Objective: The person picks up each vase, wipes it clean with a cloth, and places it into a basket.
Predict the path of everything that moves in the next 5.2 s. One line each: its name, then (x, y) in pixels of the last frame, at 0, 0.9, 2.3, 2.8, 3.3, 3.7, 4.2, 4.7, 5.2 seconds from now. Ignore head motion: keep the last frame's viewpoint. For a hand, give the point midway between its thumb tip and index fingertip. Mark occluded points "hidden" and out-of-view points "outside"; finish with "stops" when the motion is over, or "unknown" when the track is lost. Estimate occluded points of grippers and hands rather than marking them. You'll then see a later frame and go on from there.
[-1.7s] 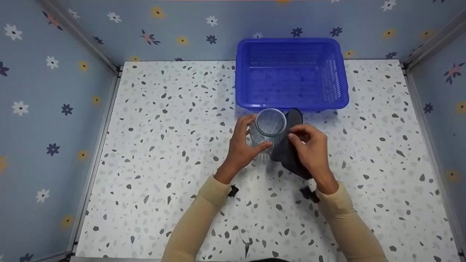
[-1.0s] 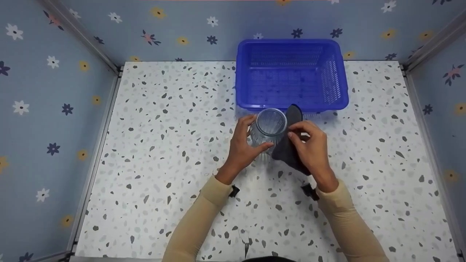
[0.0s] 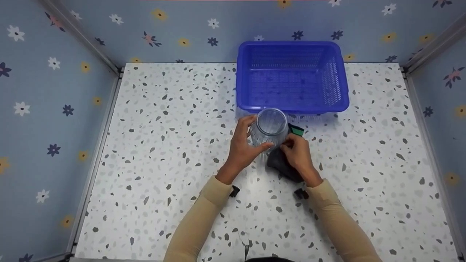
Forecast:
dark gray cloth: (283, 159) (291, 146) (284, 158) (286, 155) (291, 145) (291, 147) (288, 152) (283, 159) (288, 152)
right hand: (277, 141) (285, 125) (278, 140) (279, 137) (285, 125) (285, 126) (283, 133) (277, 141) (284, 132)

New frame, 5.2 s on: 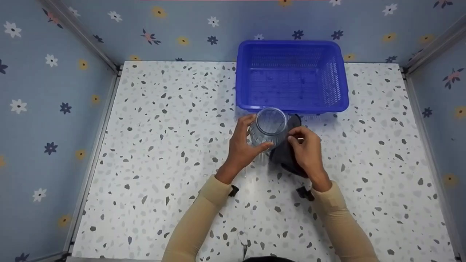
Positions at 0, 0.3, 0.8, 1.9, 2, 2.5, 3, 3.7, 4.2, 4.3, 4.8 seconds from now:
dark gray cloth: (288, 151) (290, 147) (289, 147) (280, 161) (281, 161) (288, 151) (290, 144) (292, 146) (290, 146) (289, 148) (285, 156)
right hand: (283, 132) (285, 127) (284, 125) (276, 141) (276, 141) (284, 130) (284, 123) (285, 125) (285, 128) (285, 130) (279, 136)

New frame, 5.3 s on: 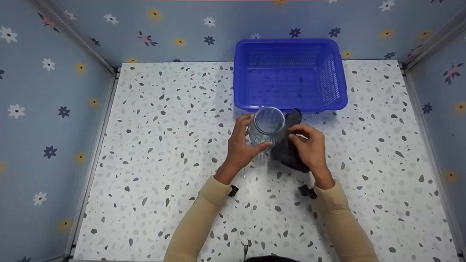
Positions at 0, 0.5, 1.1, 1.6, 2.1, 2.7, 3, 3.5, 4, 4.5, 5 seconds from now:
dark gray cloth: (288, 148) (289, 145) (290, 146) (288, 146) (287, 146) (288, 145) (287, 150) (281, 158) (286, 152) (286, 146) (287, 147)
right hand: (283, 128) (283, 123) (284, 125) (282, 124) (282, 124) (281, 125) (281, 130) (275, 139) (280, 131) (280, 123) (281, 128)

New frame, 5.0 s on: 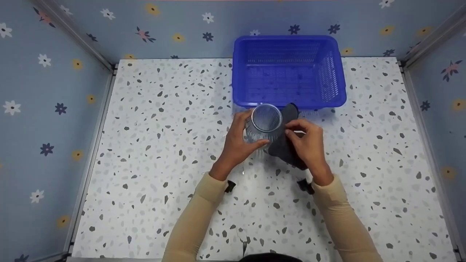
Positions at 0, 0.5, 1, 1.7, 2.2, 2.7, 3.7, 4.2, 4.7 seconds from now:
dark gray cloth: (286, 144) (284, 149) (280, 155) (284, 149) (286, 144) (285, 142) (281, 152) stops
right hand: (280, 125) (278, 131) (274, 136) (278, 130) (281, 123) (279, 120) (278, 132) (274, 137) (276, 133)

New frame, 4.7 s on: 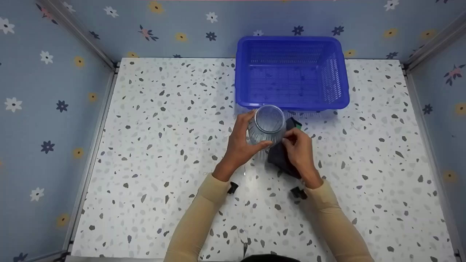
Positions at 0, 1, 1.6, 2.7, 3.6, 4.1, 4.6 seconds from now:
dark gray cloth: (282, 155) (287, 144) (287, 147) (281, 156) (288, 146) stops
right hand: (279, 134) (282, 123) (283, 127) (276, 138) (284, 126) stops

